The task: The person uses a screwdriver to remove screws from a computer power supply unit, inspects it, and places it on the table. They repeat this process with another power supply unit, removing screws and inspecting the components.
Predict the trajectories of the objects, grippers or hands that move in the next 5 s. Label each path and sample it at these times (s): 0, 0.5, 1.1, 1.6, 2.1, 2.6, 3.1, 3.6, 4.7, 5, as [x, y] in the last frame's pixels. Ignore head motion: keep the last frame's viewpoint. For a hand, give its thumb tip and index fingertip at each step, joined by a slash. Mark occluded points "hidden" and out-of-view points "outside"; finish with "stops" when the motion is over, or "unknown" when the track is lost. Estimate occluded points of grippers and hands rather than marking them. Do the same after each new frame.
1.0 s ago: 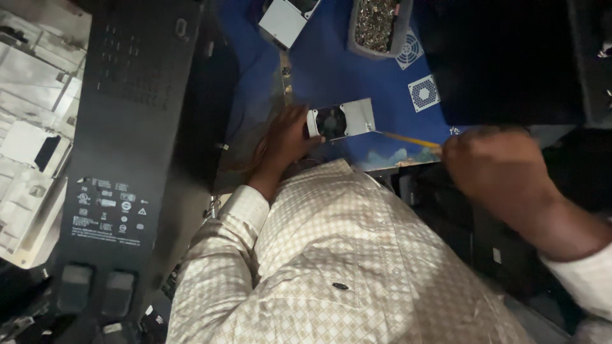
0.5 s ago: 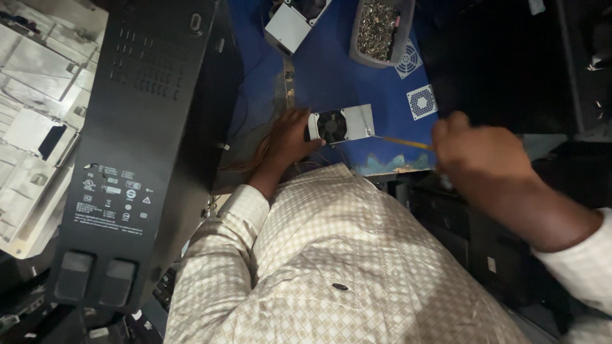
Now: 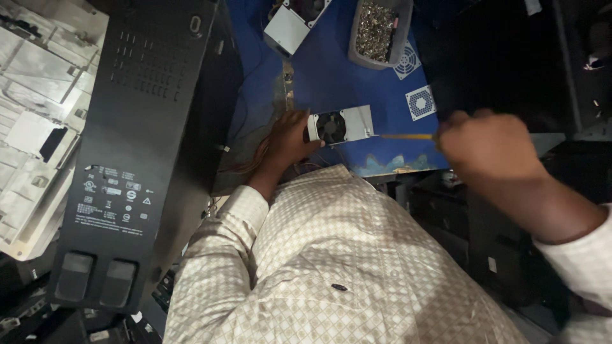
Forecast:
long yellow screwdriver: [415, 137] [414, 136] [412, 144] [412, 139] [409, 137] [413, 134] [408, 138] [406, 142] [423, 161] [400, 155]
left hand: [321, 144]/[309, 109] [322, 144]/[309, 108] [322, 145]/[308, 109] [321, 143]/[308, 107] [321, 143]/[309, 106] [321, 143]/[309, 107] [326, 143]/[312, 111] [319, 147]/[312, 105] [309, 154]/[308, 125] [310, 157]/[306, 126]
right hand: [448, 145]/[453, 142] [443, 139]/[455, 139] [442, 153]/[445, 146] [444, 145]/[447, 135] [446, 137]/[449, 132] [452, 140]/[452, 134] [446, 145]/[448, 144] [439, 152]/[445, 154] [436, 190]/[428, 200] [412, 181]/[404, 192]

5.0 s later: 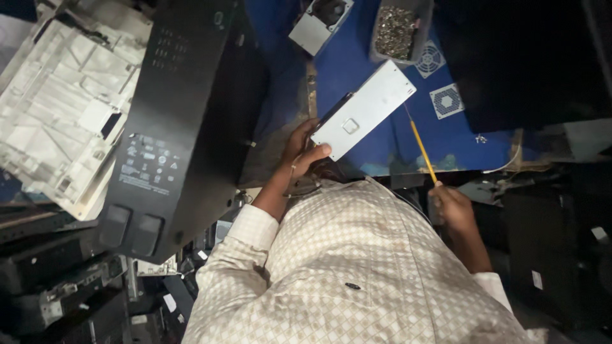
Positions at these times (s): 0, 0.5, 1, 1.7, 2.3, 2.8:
silver power supply unit with black fan: [363, 111] [372, 79] outside outside stops
long yellow screwdriver: [424, 153] [403, 159] [423, 155] [425, 140] [418, 122] [416, 113]
left hand: [328, 149]/[327, 122] [344, 129]/[323, 91] [395, 38]/outside [384, 22]/outside [328, 107]/[324, 91] [211, 170]/[160, 152]
right hand: [436, 179]/[429, 191] [417, 181]/[411, 193] [434, 174]/[420, 182] [429, 160]/[422, 168] [414, 155]/[411, 157] [411, 142]/[419, 144]

